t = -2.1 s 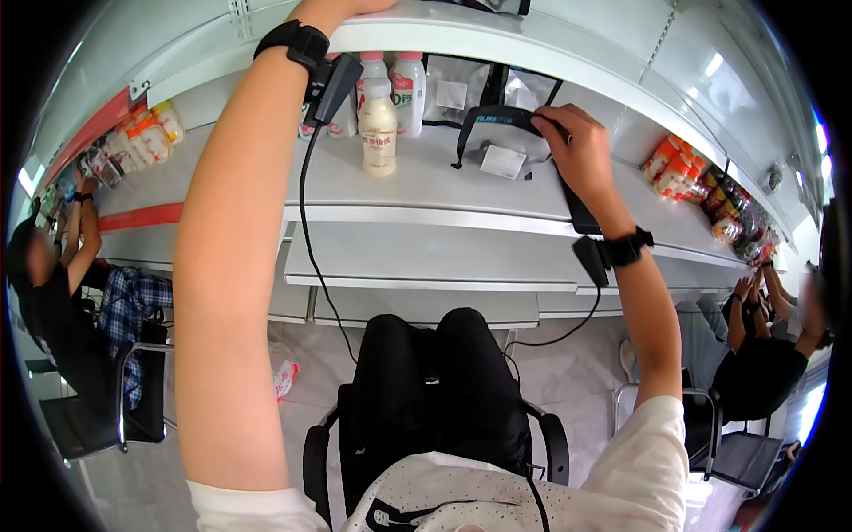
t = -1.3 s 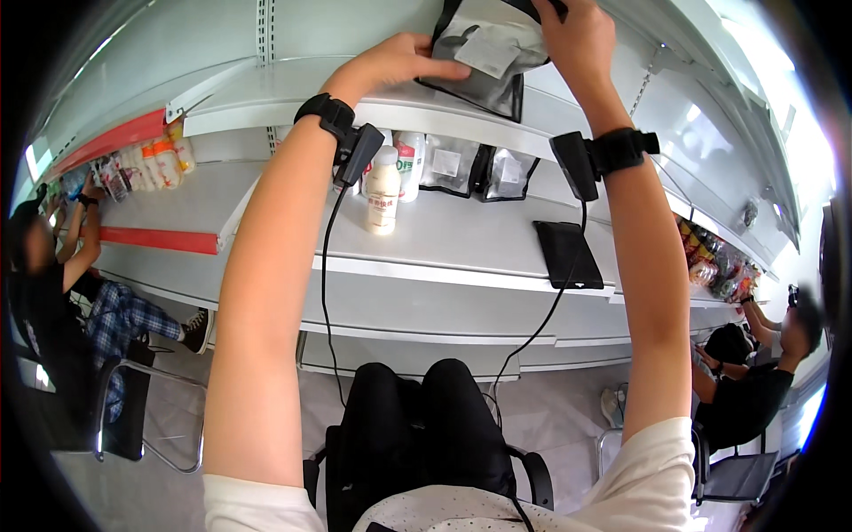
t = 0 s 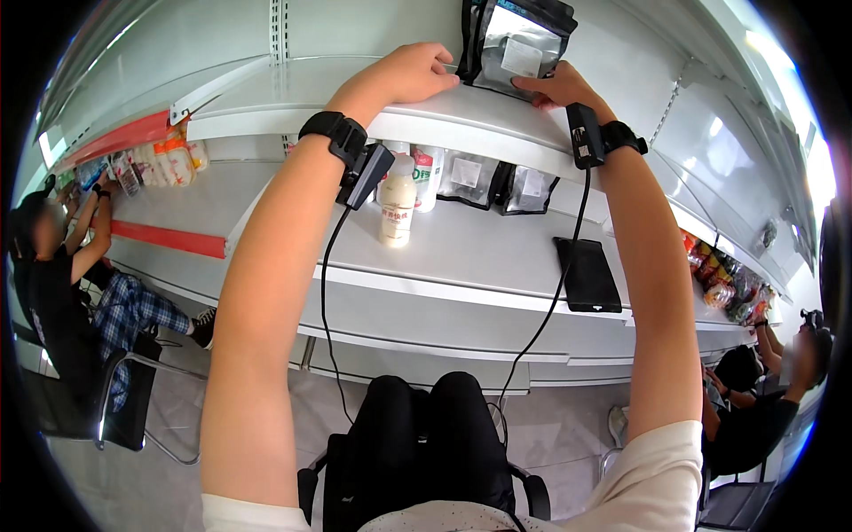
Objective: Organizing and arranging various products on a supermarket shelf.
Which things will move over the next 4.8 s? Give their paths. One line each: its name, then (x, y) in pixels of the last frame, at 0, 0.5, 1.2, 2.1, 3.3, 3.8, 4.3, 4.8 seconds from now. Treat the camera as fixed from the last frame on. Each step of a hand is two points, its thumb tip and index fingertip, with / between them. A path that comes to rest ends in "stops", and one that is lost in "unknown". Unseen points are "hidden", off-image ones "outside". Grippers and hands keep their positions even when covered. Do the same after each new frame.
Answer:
black-edged silver pouch with white label: (519, 51) (520, 53) (503, 42) (511, 47) (507, 49) (506, 54) stops
stack of black-edged silver pouches: (470, 40) (470, 40) (469, 6) (471, 21) (465, 21) hidden hidden hidden
left hand: (455, 81)/(444, 63) (456, 82)/(437, 59) (494, 66)/(469, 47) (471, 90)/(447, 50) (486, 78)/(451, 51) (487, 32)/(468, 49) (481, 21)/(471, 35) (498, 17)/(479, 34)
right hand: (514, 82)/(538, 96) (512, 79)/(550, 88) (494, 79)/(522, 89) (491, 94)/(535, 65) (496, 66)/(541, 60) (514, 51)/(537, 54) (529, 56)/(528, 52) (666, 111)/(683, 80)

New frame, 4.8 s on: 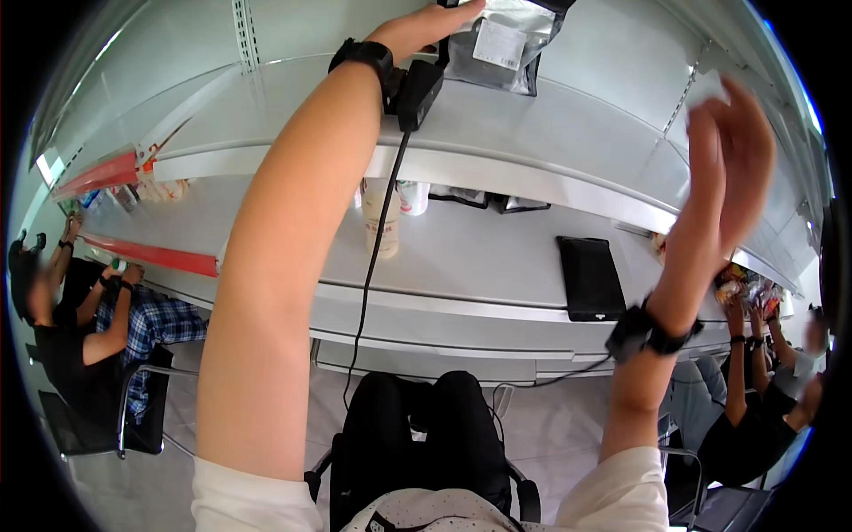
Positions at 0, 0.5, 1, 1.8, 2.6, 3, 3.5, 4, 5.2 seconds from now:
black-edged silver pouch with white label: (499, 44) (501, 80) (501, 80) hidden hidden hidden hidden hidden hidden
black pouch with clear front and dark contents: (591, 278) (594, 272) (574, 270) (526, 24) (507, 46) (508, 36) (504, 39) stops
left hand: outside/(469, 16) outside/(434, 0) (465, 1)/(455, 2) (463, 11)/(462, 17) (444, 6)/(448, 20) outside/(460, 10) (500, 17)/(463, 22) (505, 5)/(481, 19) outside
right hand: (697, 131)/(719, 88) (589, 302)/(622, 280) (604, 279)/(605, 273) outside (528, 84)/(547, 79) (517, 72)/(531, 69) (515, 77)/(529, 73) (648, 118)/(628, 110) (535, 194)/(547, 190)

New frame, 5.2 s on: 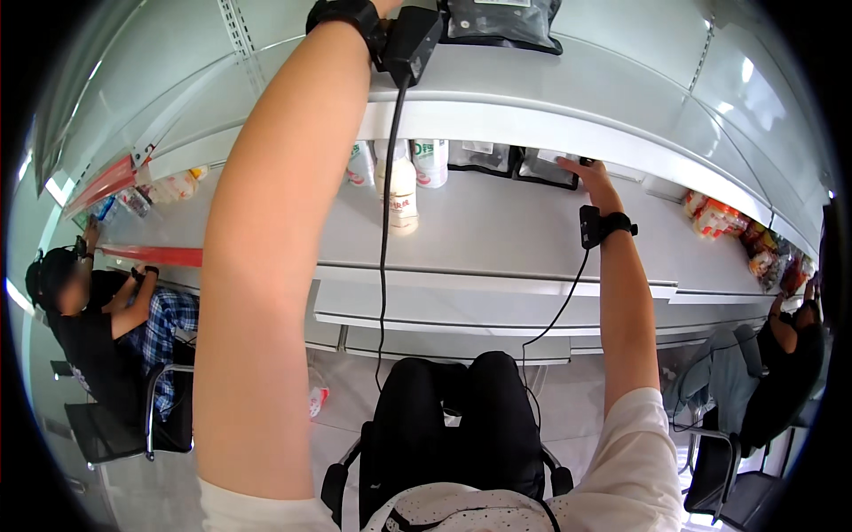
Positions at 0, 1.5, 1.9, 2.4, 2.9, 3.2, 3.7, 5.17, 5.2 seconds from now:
small black-edged silver pouch: (549, 166) outside (607, 13) (602, 6) (608, 9) (602, 12) (604, 12) (595, 8) (595, 8)
right hand: (563, 160)/(575, 156) outside (619, 30)/(636, 48) (610, 57)/(627, 62) (607, 17)/(643, 3) (618, 10)/outside (608, 56)/(637, 47) (513, 147)/(530, 140) (510, 145)/(526, 142)

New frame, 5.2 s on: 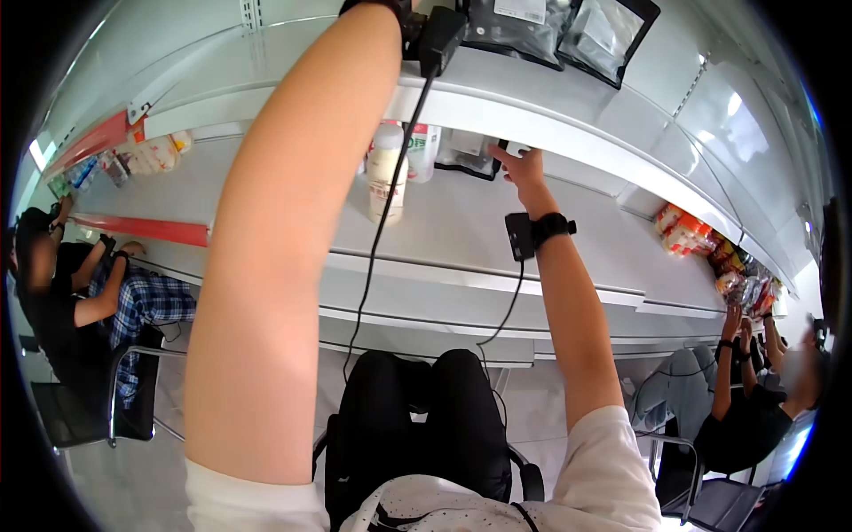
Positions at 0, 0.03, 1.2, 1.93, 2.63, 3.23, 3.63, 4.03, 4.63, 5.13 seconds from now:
black pouch with clear front and dark contents: (516, 21) (516, 21) (516, 21) (516, 21) (516, 21) (510, 9) (508, 6) (510, 8) (508, 25) (508, 25)
black-edged shiny silver pouch: (469, 152) (467, 151) (533, 181) (728, 114) (610, 36) (600, 35) (602, 36) (602, 44) stops
black-edged silver pouch with dark contents: hidden hidden (474, 152) (474, 152) (474, 152) (474, 152) (474, 152) (474, 152) (474, 152) (503, 183)
left hand: outside outside outside outside outside (495, 6)/outside outside outside outside outside
right hand: (489, 151)/(507, 146) (487, 149)/(502, 148) (552, 189)/(554, 190) (741, 170)/(738, 156) (622, 64)/(632, 78) (609, 81)/(623, 65) (611, 84)/(632, 57) (638, 64)/(656, 47) (493, 178)/(511, 164) (530, 215)/(544, 226)

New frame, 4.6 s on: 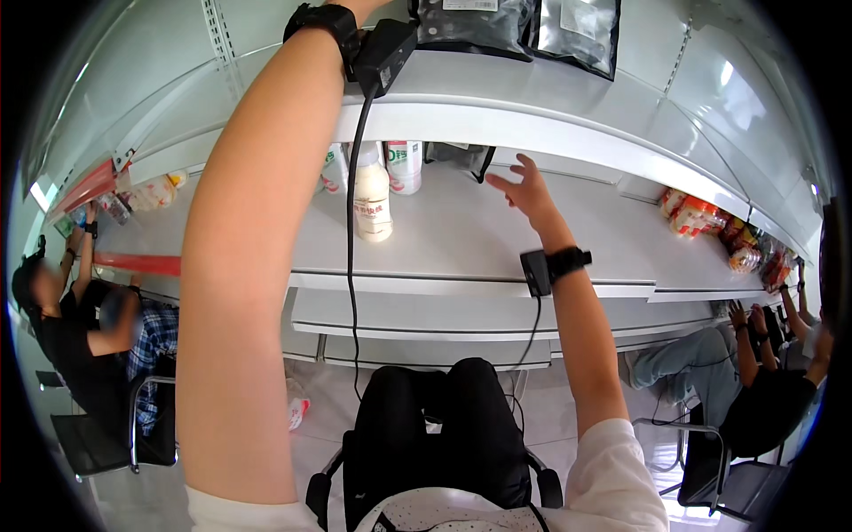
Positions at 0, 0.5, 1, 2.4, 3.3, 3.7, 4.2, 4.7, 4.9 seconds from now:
black-edged silver pouch with dark contents: (459, 158) (482, 185) (710, 84) (589, 45) (589, 45) hidden hidden hidden hidden
cream-colored milk drink bottle: (371, 197) (371, 197) (371, 197) (371, 197) (371, 197) (386, 174) (463, 161) (464, 140) (470, 137)
left hand: outside outside outside outside (360, 236)/(331, 205) (405, 221)/(382, 192) (442, 167)/(430, 165) (400, 130)/(375, 97) (408, 123)/(383, 86)
right hand: (477, 178)/(495, 161) (519, 213)/(536, 222) (724, 148)/(719, 152) (632, 15)/(635, 32) (510, 355)/(505, 323) (427, 241)/(445, 190) (450, 173)/(452, 151) (450, 172)/(459, 155) (454, 169)/(466, 152)

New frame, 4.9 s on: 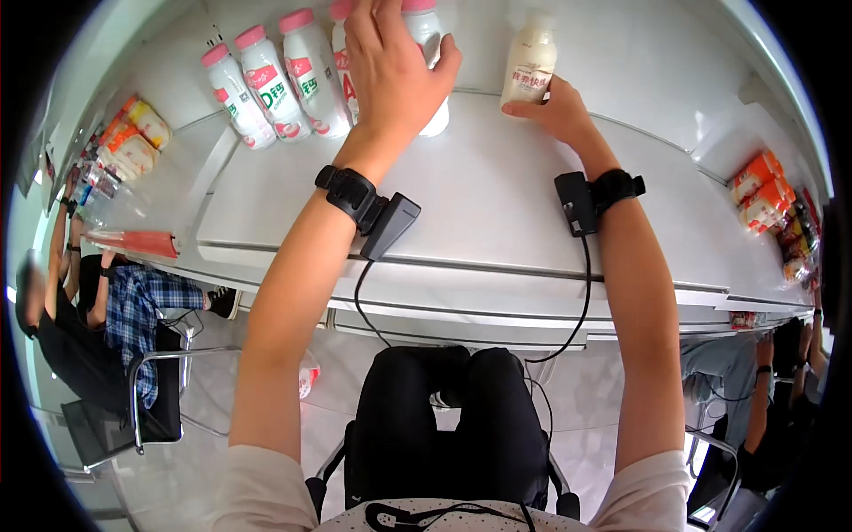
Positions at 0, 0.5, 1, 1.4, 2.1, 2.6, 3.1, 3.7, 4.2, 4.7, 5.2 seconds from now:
cream-colored milk drink bottle: (530, 66) (538, 66) (540, 49) stops
white AD milk bottle with pink cap: (426, 69) (438, 67) (464, 82) (482, 74) (501, 87) (496, 90) (499, 93) (509, 92) (539, 91) stops
left hand: (442, 36)/outside (457, 25)/outside (484, 15)/outside (531, 60)/(491, 22) (506, 41)/(507, 60) (517, 59)/(486, 68) (530, 79)/(507, 60) (526, 65)/(510, 62) (535, 89)/(533, 62) (517, 102)/(522, 76) (399, 5)/outside
right hand: (506, 109)/(521, 90) (517, 102)/(548, 78) (472, 117)/(490, 58) (483, 109)/(497, 82) (498, 100)/(504, 75) (485, 136)/(481, 87) (496, 134)/(489, 91) (499, 135)/(492, 94) (541, 132)/(531, 99) (525, 106)/(544, 82) (530, 87)/(539, 74)

